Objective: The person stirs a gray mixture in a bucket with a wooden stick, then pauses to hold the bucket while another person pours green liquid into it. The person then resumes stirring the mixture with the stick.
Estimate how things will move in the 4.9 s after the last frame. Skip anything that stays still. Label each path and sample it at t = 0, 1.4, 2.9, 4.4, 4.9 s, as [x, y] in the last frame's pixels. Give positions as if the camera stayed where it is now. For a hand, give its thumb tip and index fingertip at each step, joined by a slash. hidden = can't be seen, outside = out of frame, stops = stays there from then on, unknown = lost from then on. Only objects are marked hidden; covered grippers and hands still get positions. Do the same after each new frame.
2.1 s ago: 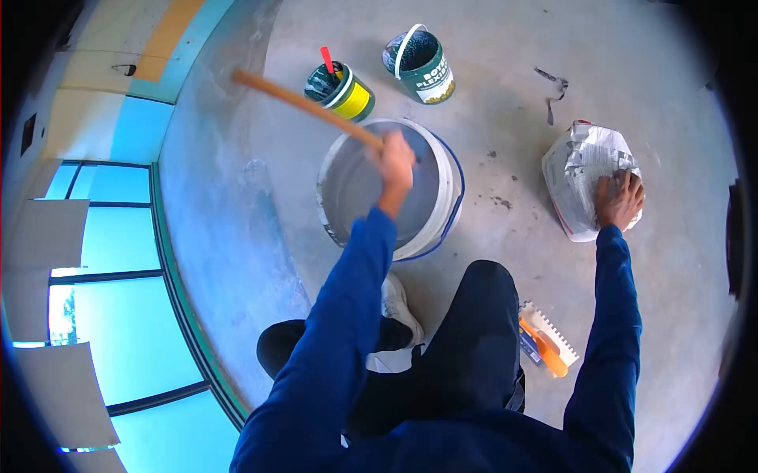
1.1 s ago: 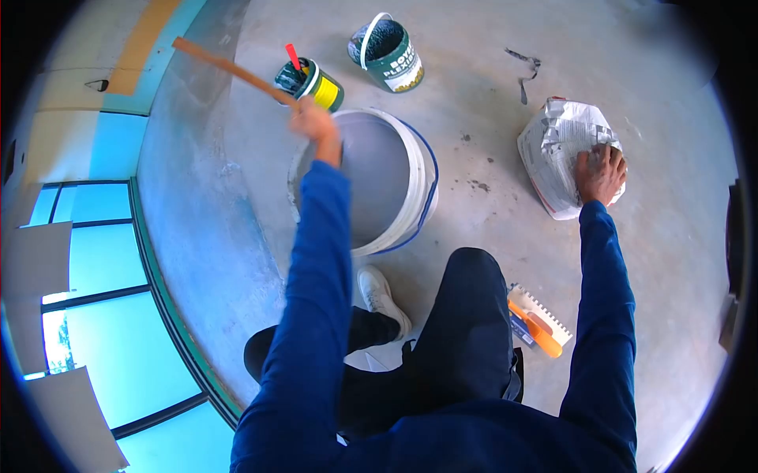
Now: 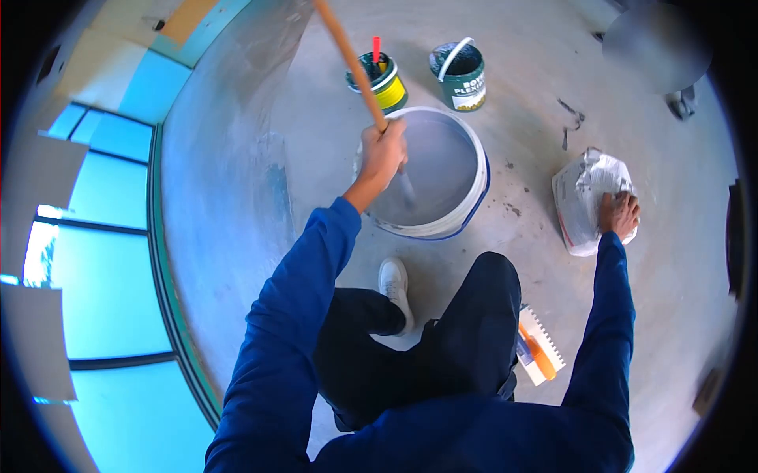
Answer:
long wooden stick: [366, 92] [390, 104] [413, 82] [397, 57] [421, 91]
left hand: [402, 120]/[398, 139] [419, 305]/[425, 292] [403, 303]/[411, 292] [401, 306]/[406, 296] [405, 307]/[413, 295]
right hand: [610, 195]/[621, 195] [372, 134]/[379, 145] [404, 104]/[411, 113] [381, 68]/[385, 81] [403, 106]/[411, 119]

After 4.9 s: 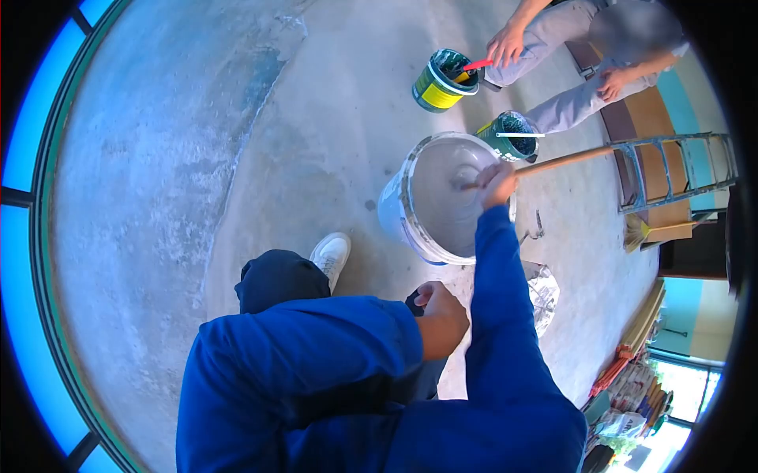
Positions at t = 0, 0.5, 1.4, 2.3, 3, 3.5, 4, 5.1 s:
long wooden stick: [533, 168] [534, 179] [534, 183] [534, 175] [546, 152] [557, 141] [552, 138] [540, 186]
right hand: [506, 157]/[503, 172] [511, 169]/[512, 185] [505, 175]/[506, 192] [494, 164]/[492, 178] [524, 148]/[520, 160] [545, 129]/[539, 138] [537, 135]/[530, 143] [516, 169]/[510, 182]

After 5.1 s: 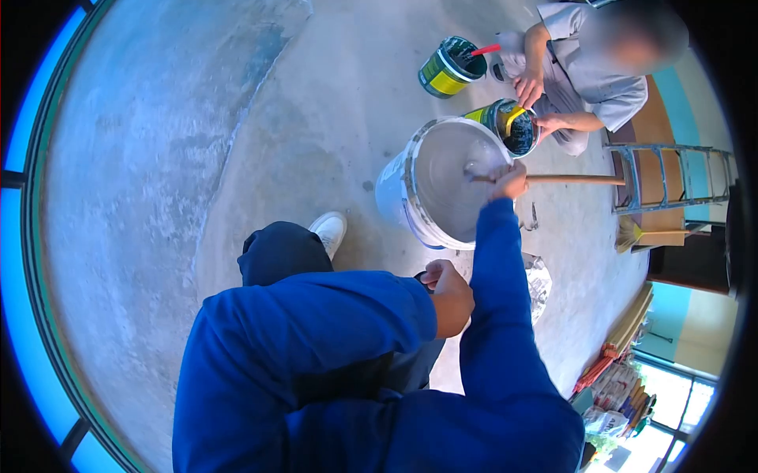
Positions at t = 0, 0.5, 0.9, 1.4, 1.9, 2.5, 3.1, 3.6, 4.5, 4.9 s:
long wooden stick: [542, 179] [545, 173] [552, 156] [563, 136] [560, 140] [564, 144] [563, 139] [566, 140] [541, 166] [565, 137]
right hand: [520, 159]/[513, 172] [516, 157]/[511, 168] [534, 138]/[525, 148] [547, 124]/[541, 135] [542, 132]/[537, 145] [546, 129]/[540, 139] [541, 128]/[537, 138] [553, 125]/[548, 135] [499, 153]/[497, 168] [547, 121]/[546, 136]

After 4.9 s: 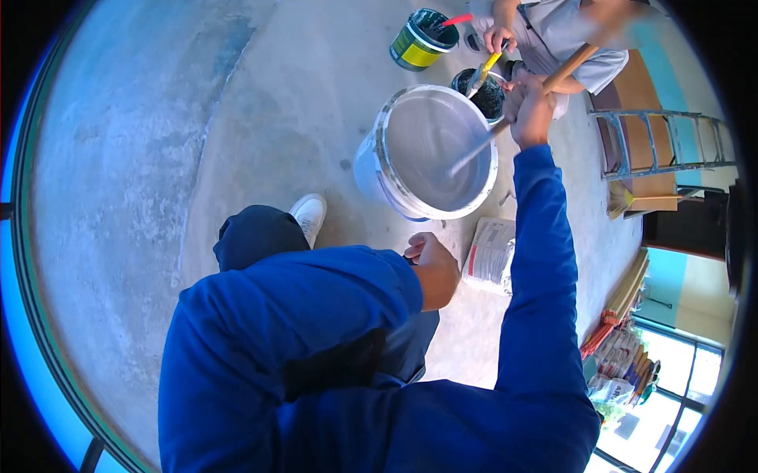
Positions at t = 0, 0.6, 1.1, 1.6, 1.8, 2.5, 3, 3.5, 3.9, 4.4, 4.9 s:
long wooden stick: [540, 92] [522, 128] [550, 169] [496, 99] [504, 117] [526, 104] [551, 162] [535, 107] [518, 133] [525, 78] [551, 142]
right hand: [520, 78]/[520, 92] [483, 129]/[480, 144] [577, 150]/[570, 168] [459, 87]/[460, 104] [464, 116]/[472, 133] [494, 94]/[491, 106] [530, 144]/[532, 161] [524, 84]/[515, 95] [471, 130]/[476, 146] [501, 66]/[494, 77] [530, 125]/[530, 141]

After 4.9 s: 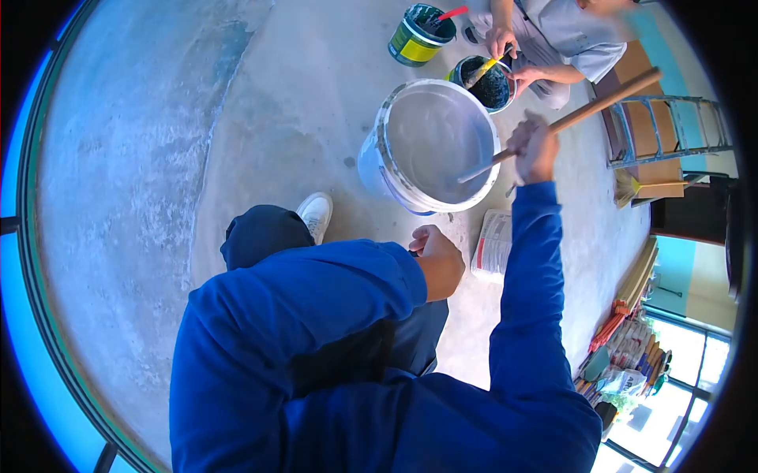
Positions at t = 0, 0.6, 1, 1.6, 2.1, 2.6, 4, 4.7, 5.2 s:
long wooden stick: [552, 129] [507, 109] [557, 93] [523, 120] [505, 88] [533, 86] [510, 75] [497, 63] [497, 57]
right hand: [529, 113]/[531, 129] [462, 101]/[461, 114] [550, 61]/[555, 86] [474, 120]/[479, 137] [466, 77]/[464, 92] [515, 73]/[508, 82] [500, 56]/[501, 66] [476, 57]/[472, 63] [476, 56]/[470, 62]

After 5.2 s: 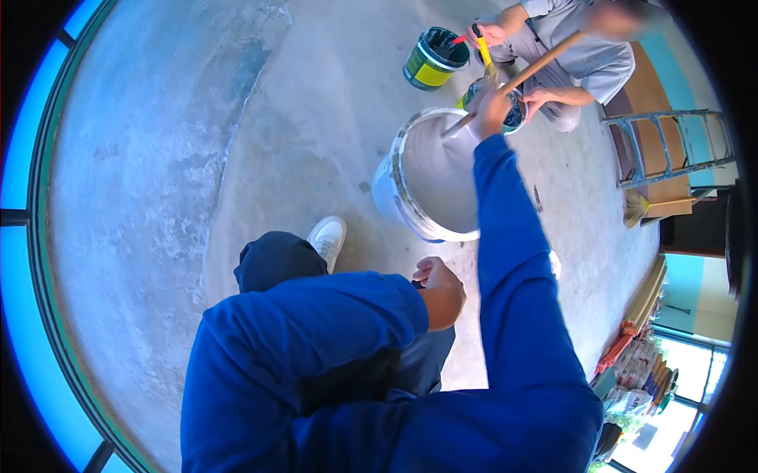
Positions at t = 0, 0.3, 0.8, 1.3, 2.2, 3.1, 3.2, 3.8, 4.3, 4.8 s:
long wooden stick: [510, 85] [523, 91] [521, 99] [523, 100] [511, 126] [492, 102] [493, 118] [492, 102] [518, 90] [527, 111]
left hand: [432, 304]/[431, 298] [434, 302]/[433, 296] [432, 303]/[432, 295] [434, 302]/[433, 295] [434, 303]/[434, 296] [476, 167]/[472, 150] [469, 141]/[463, 119] [510, 121]/[504, 136] [534, 98]/[529, 114] [524, 128]/[517, 139]
right hand: [489, 84]/[484, 91] [505, 78]/[512, 90] [505, 94]/[506, 106] [503, 96]/[505, 107] [474, 129]/[479, 139] [463, 104]/[460, 112] [454, 132]/[449, 138] [566, 213]/[572, 211] [538, 282]/[545, 283] [539, 284]/[543, 284]

